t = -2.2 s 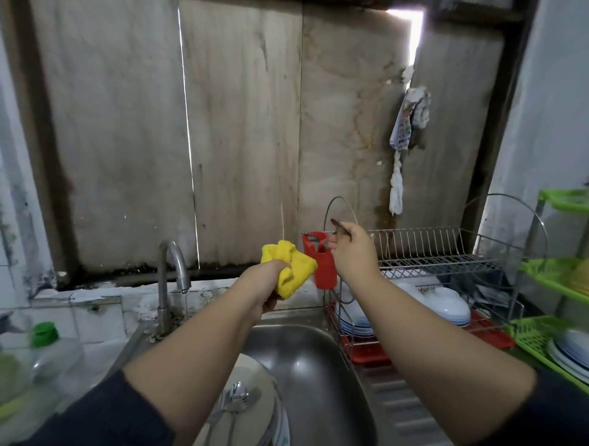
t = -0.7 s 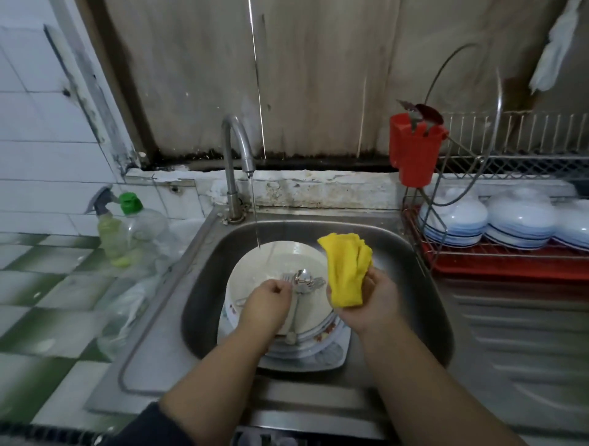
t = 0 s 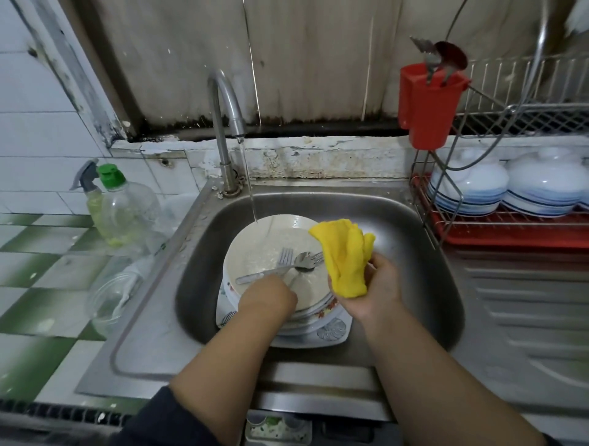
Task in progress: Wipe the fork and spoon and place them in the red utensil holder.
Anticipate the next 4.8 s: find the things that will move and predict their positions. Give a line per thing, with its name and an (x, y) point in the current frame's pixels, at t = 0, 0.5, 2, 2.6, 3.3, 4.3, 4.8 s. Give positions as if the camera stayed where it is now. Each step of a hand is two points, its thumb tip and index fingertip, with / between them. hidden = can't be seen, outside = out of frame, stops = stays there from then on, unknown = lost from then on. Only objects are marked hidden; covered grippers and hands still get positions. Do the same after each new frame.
yellow cloth: (344, 255) (346, 252) (350, 239) (315, 242) (295, 263) (342, 160) (390, 107)
metal spoon: (295, 275) (272, 295) (307, 237) (335, 232) (326, 234) (452, 94) (491, 37)
left hand: (280, 293)/(273, 290) (261, 291)/(268, 294) (291, 226)/(319, 220) (289, 253)/(293, 256) (291, 252)/(291, 261) (337, 148)/(344, 160) (393, 91)/(385, 101)
right hand: (359, 247)/(352, 245) (368, 243)/(356, 238) (340, 239)/(332, 233) (322, 230)/(298, 232) (335, 225)/(334, 233) (527, 47)/(508, 47) outside

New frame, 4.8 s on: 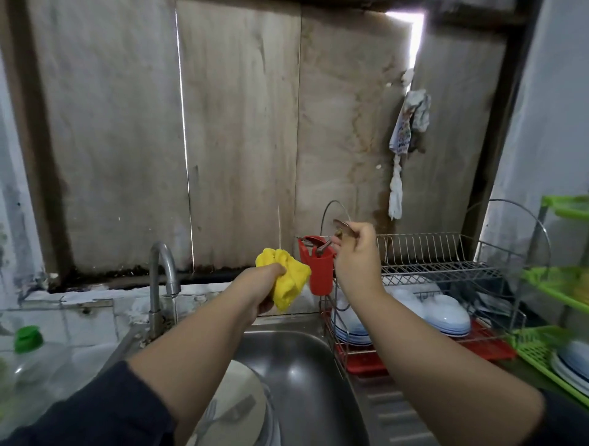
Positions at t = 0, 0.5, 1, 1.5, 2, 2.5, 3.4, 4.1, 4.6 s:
yellow cloth: (284, 275) (280, 268) (273, 277) (261, 327) (264, 389) (259, 391) (239, 404) (233, 402) (220, 405)
metal spoon: (333, 238) (313, 238) (318, 243) (313, 242) stops
metal fork: (221, 418) (221, 418) (221, 418) (221, 418) (221, 418) (202, 427) (226, 429) (238, 403) (239, 393)
left hand: (284, 267)/(281, 271) (278, 260)/(274, 264) (273, 268)/(271, 272) (260, 314)/(258, 319) (183, 421)/(190, 410) (178, 438)/(182, 426) outside (218, 437)/outside (214, 387)/(223, 421)
right hand: (347, 228)/(339, 223) (316, 241)/(314, 234) (312, 264)/(326, 248) (270, 317)/(259, 320) (273, 378)/(268, 372) (272, 379)/(258, 369) (245, 385)/(231, 388) (248, 381)/(229, 387) (223, 381)/(207, 391)

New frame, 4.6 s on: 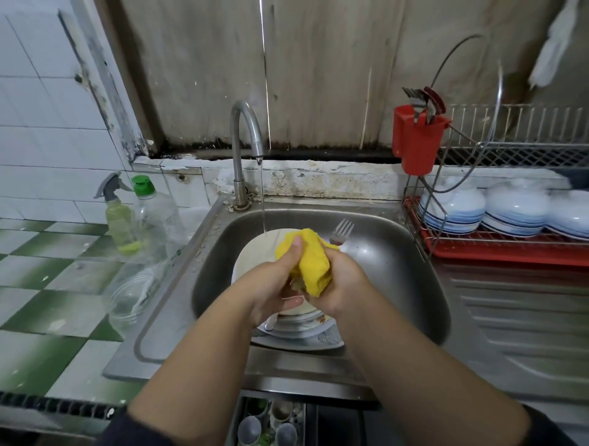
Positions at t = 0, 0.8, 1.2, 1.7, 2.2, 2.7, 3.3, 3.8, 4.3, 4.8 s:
yellow cloth: (308, 259) (264, 269) (273, 242) (330, 142) (366, 86) (351, 101) (366, 87) (337, 134) (331, 209) (337, 254)
metal fork: (326, 253) (326, 235) (339, 202) (400, 90) (445, 40) (420, 55) (412, 74) (406, 89) stops
metal fork: (271, 321) (271, 321) (271, 321) (271, 321) (271, 321) (271, 321) (271, 321) (271, 321) (271, 321) (288, 274)
left hand: (304, 243)/(313, 271) (269, 268)/(268, 275) (272, 239)/(274, 247) (327, 139)/(331, 143) (364, 79)/(366, 85) (350, 95)/(349, 103) (366, 68)/(366, 81) (324, 115)/(337, 130) (319, 191)/(322, 212) (284, 277)/(275, 283)
right hand: (309, 242)/(294, 247) (347, 221)/(334, 227) (357, 189)/(352, 192) (410, 96)/(407, 82) (448, 35)/(443, 37) (421, 77)/(419, 82) (396, 49)/(387, 53) (350, 116)/(355, 102) (342, 196)/(323, 198) (352, 246)/(337, 238)

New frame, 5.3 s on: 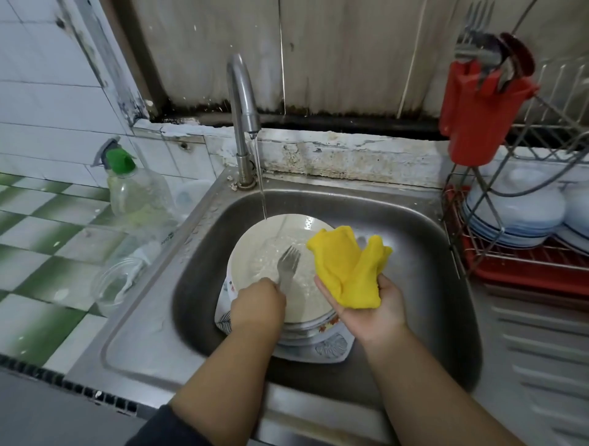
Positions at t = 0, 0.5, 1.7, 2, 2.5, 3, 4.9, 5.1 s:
yellow cloth: (349, 267) (342, 268) (319, 248) (308, 251) (281, 256) (294, 240) (398, 24) (400, 23)
metal fork: (283, 280) (310, 264) (335, 246) (339, 233) (331, 228) (363, 208) hidden hidden
left hand: (271, 287)/(272, 292) (301, 270)/(303, 280) (311, 228)/(328, 262) (308, 249)/(311, 257) (280, 254)/(280, 264) (293, 236)/(291, 247) (402, 21)/(399, 33) (405, 12)/(401, 25)
right hand: (367, 260)/(349, 240) (363, 250)/(334, 245) (322, 226)/(312, 229) (334, 217)/(316, 231) (345, 209)/(331, 219) (390, 199)/(372, 200) unknown

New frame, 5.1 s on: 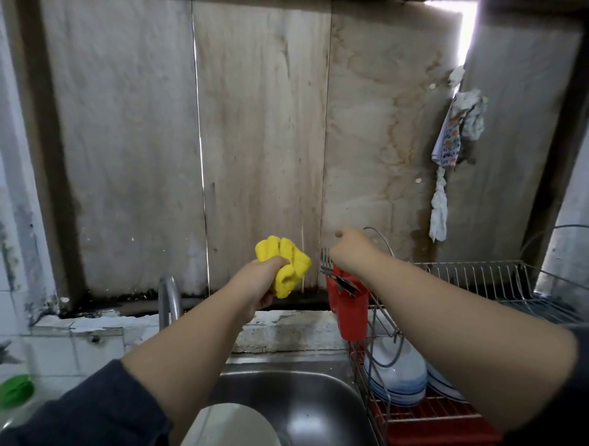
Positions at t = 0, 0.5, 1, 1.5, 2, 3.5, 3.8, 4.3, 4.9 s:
yellow cloth: (284, 263) (259, 281) (250, 354) (264, 434) outside outside (250, 440) outside outside
left hand: (286, 258)/(285, 263) (259, 265)/(263, 274) (235, 331)/(244, 339) (212, 432)/outside outside outside outside outside outside
right hand: (335, 248)/(333, 239) (279, 274)/(273, 260) (263, 352)/(251, 356) (285, 416)/(259, 411) outside outside (265, 421)/(247, 425) outside (260, 425)/(247, 444)

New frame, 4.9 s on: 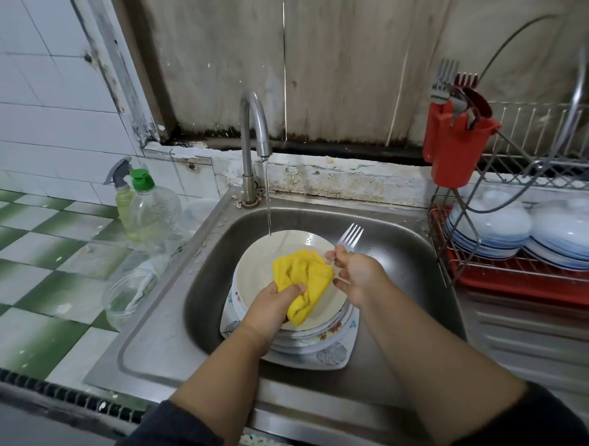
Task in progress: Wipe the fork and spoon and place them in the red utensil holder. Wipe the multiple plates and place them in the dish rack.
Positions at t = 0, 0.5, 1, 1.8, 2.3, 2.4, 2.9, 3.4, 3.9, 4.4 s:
yellow cloth: (303, 281) (286, 281) (299, 252) (365, 83) (401, 46) (400, 49) (392, 59) (395, 63) (349, 165) (336, 246)
metal fork: (333, 258) (346, 237) (359, 221) (465, 31) (504, 11) outside (472, 78) (462, 80) (452, 81) (452, 81)
left hand: (305, 285)/(310, 279) (292, 281)/(297, 275) (300, 252)/(306, 251) (369, 83)/(377, 87) (408, 50)/(418, 52) (406, 52)/(415, 53) (397, 61)/(405, 61) (415, 39)/(410, 49) (325, 140)/(344, 154) (287, 234)/(304, 242)
right hand: (334, 245)/(323, 255) (365, 224)/(354, 229) (368, 214)/(365, 210) (442, 51)/(448, 26) (514, 7)/outside (507, 24)/(500, 8) (489, 54)/(483, 71) (430, 37)/(415, 38) (360, 165)/(377, 151) (352, 233)/(328, 231)

